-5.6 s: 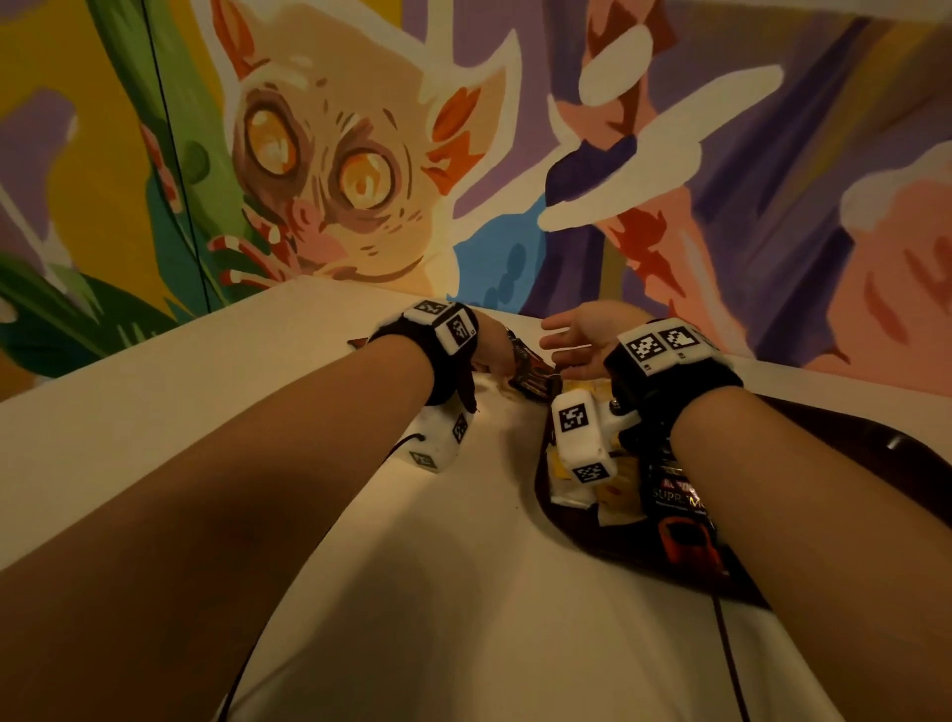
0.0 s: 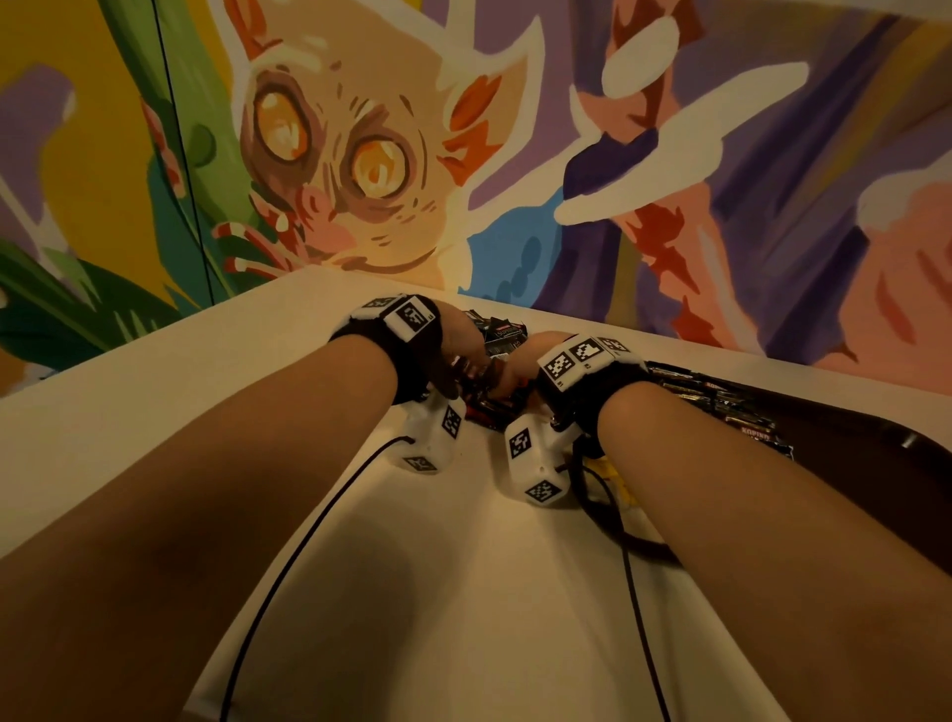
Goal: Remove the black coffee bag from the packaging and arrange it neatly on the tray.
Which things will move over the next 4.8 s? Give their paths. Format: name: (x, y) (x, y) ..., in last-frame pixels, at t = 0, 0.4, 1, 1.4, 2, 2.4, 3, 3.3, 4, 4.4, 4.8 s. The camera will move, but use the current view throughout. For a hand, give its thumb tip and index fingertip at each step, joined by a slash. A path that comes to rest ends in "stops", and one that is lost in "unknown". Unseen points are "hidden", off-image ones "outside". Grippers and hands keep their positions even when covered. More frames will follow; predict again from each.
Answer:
bunch of black coffee sachets: (482, 387) (494, 357) (611, 282) (724, 312) (743, 344) (772, 364) (752, 348) (737, 459) (782, 512) (788, 467) (783, 477)
black coffee sachet: hidden hidden hidden hidden hidden hidden (845, 369) (871, 419) (925, 441) (880, 460) (838, 498)
left hand: (478, 367)/(468, 367) (492, 333)/(501, 329) (607, 261)/(609, 270) (692, 256)/(723, 299) (770, 291)/(792, 316) (796, 312)/(825, 326) (791, 360)/(808, 358) (759, 460)/(773, 478) (805, 520)/(811, 544) (808, 482)/(788, 492) (814, 482)/(783, 473)

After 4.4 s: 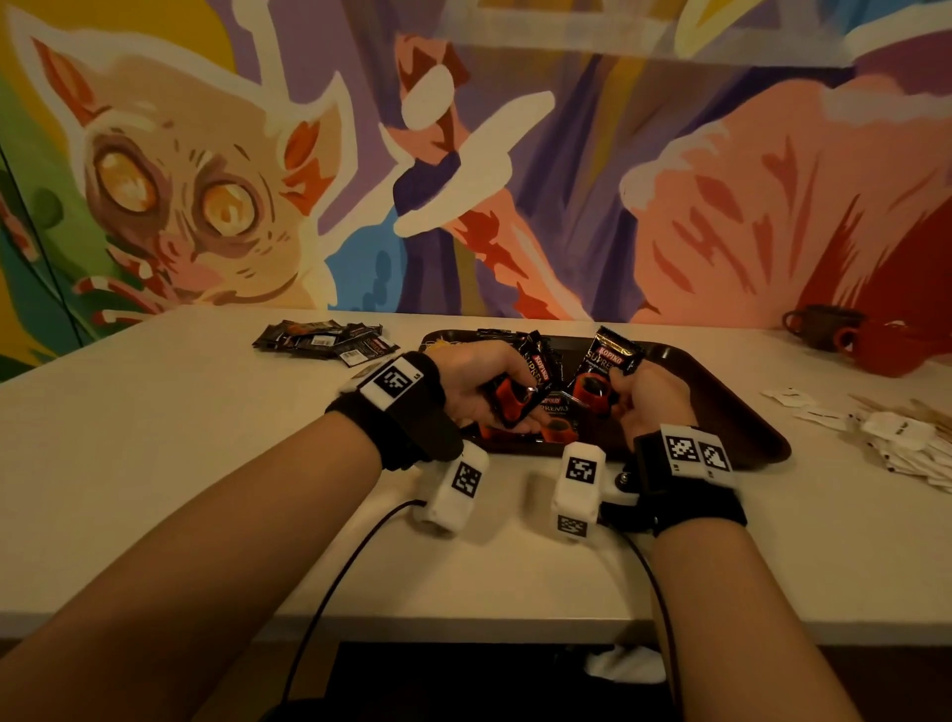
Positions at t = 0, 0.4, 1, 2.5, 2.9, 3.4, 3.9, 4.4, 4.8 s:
bunch of black coffee sachets: (522, 383) (525, 391) (472, 321) (452, 367) (454, 358) (463, 365) (483, 325) (502, 382) (484, 348)
black coffee sachet: (602, 369) (584, 404) (549, 414) hidden hidden hidden hidden hidden hidden
black coffee sachet: hidden hidden hidden (494, 406) (552, 416) (548, 412) (546, 418) hidden hidden
black coffee sachet: hidden hidden hidden hidden hidden hidden (515, 355) (564, 401) (539, 412)
left hand: (527, 388)/(533, 402) (533, 387)/(533, 391) (483, 328)/(492, 320) (460, 342)/(474, 352) (460, 335)/(475, 348) (470, 338)/(487, 345) (518, 337)/(530, 333) (515, 368)/(529, 390) (491, 341)/(514, 349)
right hand: (605, 373)/(604, 367) (599, 397)/(596, 394) (562, 374)/(566, 361) (515, 412)/(519, 402) (559, 415)/(580, 405) (550, 406)/(560, 396) (531, 352)/(529, 348) (577, 395)/(583, 394) (556, 407)/(566, 396)

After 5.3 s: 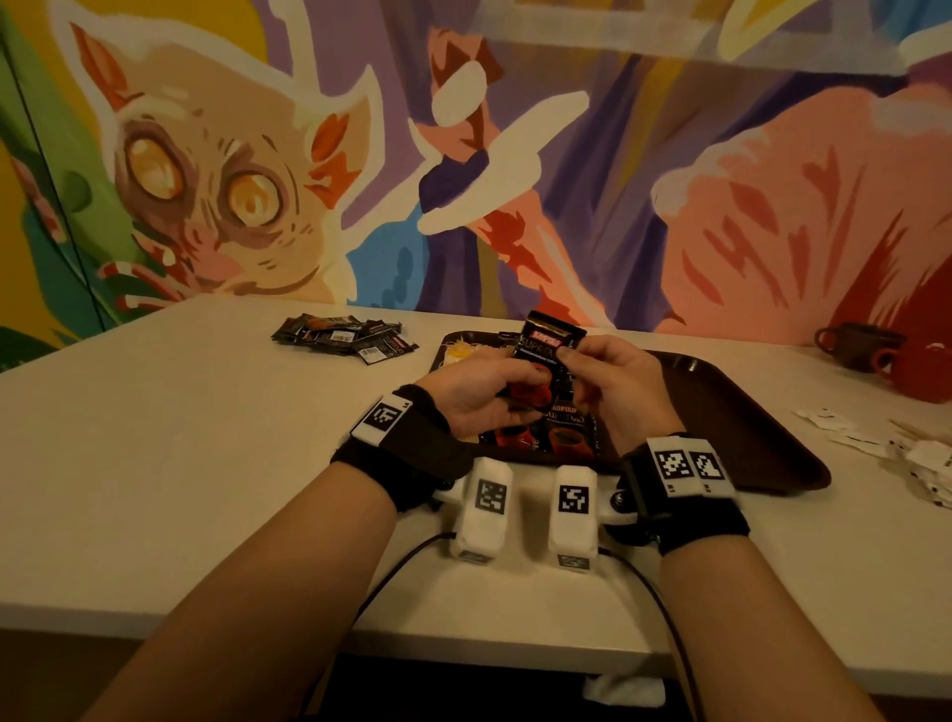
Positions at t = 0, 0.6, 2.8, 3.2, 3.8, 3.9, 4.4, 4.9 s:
bunch of black coffee sachets: (541, 356) (502, 414) hidden hidden hidden hidden hidden hidden
bunch of black coffee sachets: hidden hidden (353, 334) (363, 335) (369, 321) (373, 309) (422, 283) (509, 325)
left hand: (547, 376)/(558, 362) (508, 368)/(502, 343) (335, 346)/(322, 327) (345, 341)/(337, 344) (341, 329)/(367, 322) (348, 306)/(357, 302) (407, 234)/(450, 252) (493, 311)/(504, 311)
right hand: (562, 352)/(567, 351) (557, 386)/(577, 364) (385, 354)/(398, 340) unknown

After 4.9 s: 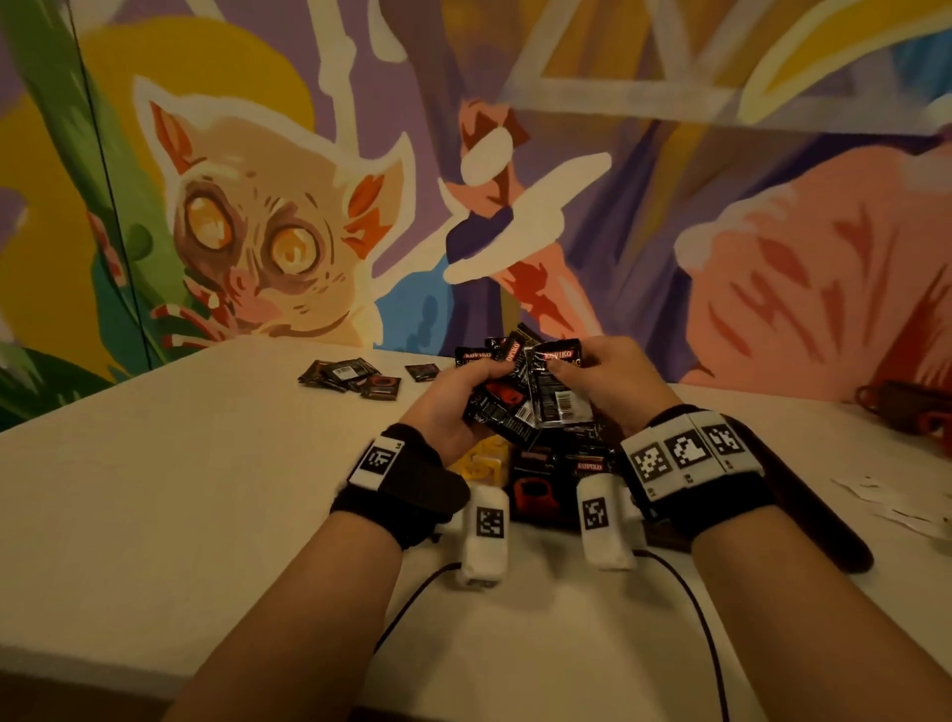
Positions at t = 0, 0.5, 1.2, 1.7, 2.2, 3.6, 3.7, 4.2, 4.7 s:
bunch of black coffee sachets: (525, 384) (541, 390) (533, 393) (507, 385) (546, 406) (512, 386) (515, 393) (512, 413) (518, 398)
left hand: (510, 369)/(521, 370) (504, 375)/(515, 371) (509, 410)/(520, 387) (502, 380)/(505, 354) (517, 383)/(531, 379) (499, 334)/(550, 347) (505, 341)/(554, 355) (502, 335)/(553, 361) (524, 381)/(545, 376)
right hand: (549, 360)/(550, 364) (576, 368)/(571, 362) (560, 388)/(552, 374) (541, 411)/(527, 398) (573, 409)/(566, 382) (504, 440)/(498, 327) (509, 446)/(498, 342) (492, 468)/(492, 361) (481, 459)/(524, 312)

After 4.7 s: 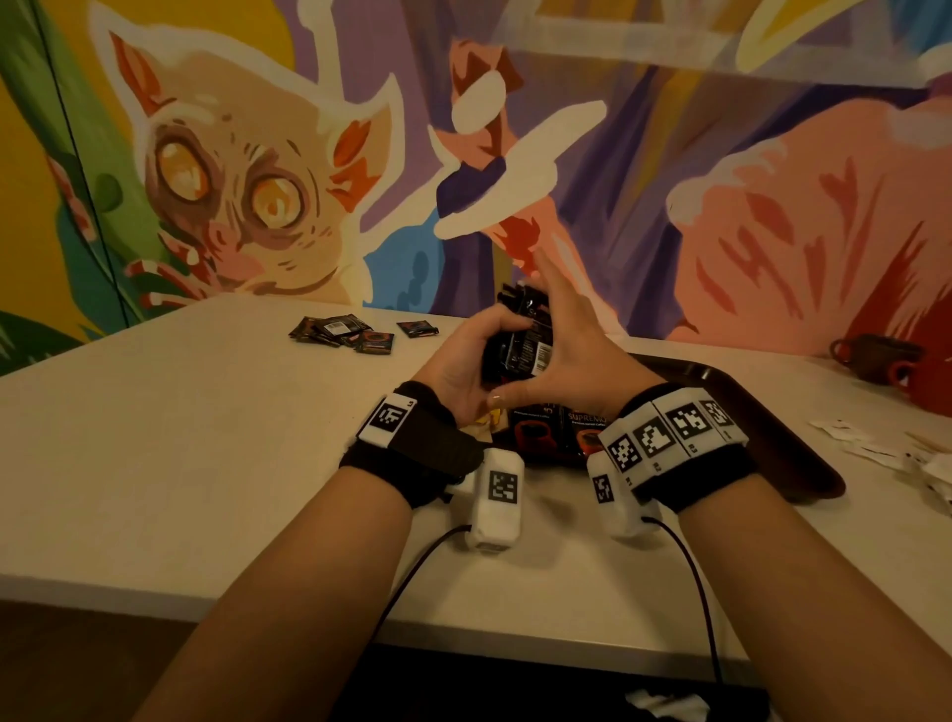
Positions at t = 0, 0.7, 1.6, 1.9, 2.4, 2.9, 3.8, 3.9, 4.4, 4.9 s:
bunch of black coffee sachets: (521, 338) (517, 341) (517, 367) (514, 359) (523, 353) (518, 348) (527, 349) (530, 347) (549, 396) (534, 367)
black coffee sachet: hidden hidden hidden hidden hidden (597, 337) (586, 360) (595, 363) (638, 396) (603, 422)
left hand: (526, 322)/(547, 316) (544, 336)/(544, 319) (538, 352)/(545, 361) (539, 345)/(542, 354) (549, 337)/(550, 346) (540, 312)/(550, 335) (568, 344)/(570, 331) (558, 320)/(566, 329) (581, 380)/(588, 401) (554, 344)/(565, 356)
right hand: (485, 396)/(526, 252) (558, 335)/(551, 340) (611, 438)/(613, 427) (602, 443)/(604, 418) (592, 365)/(593, 365) (596, 358)/(589, 349) (599, 355)/(583, 349) (600, 369)/(593, 357) (642, 402)/(637, 402) (614, 435)/(618, 426)

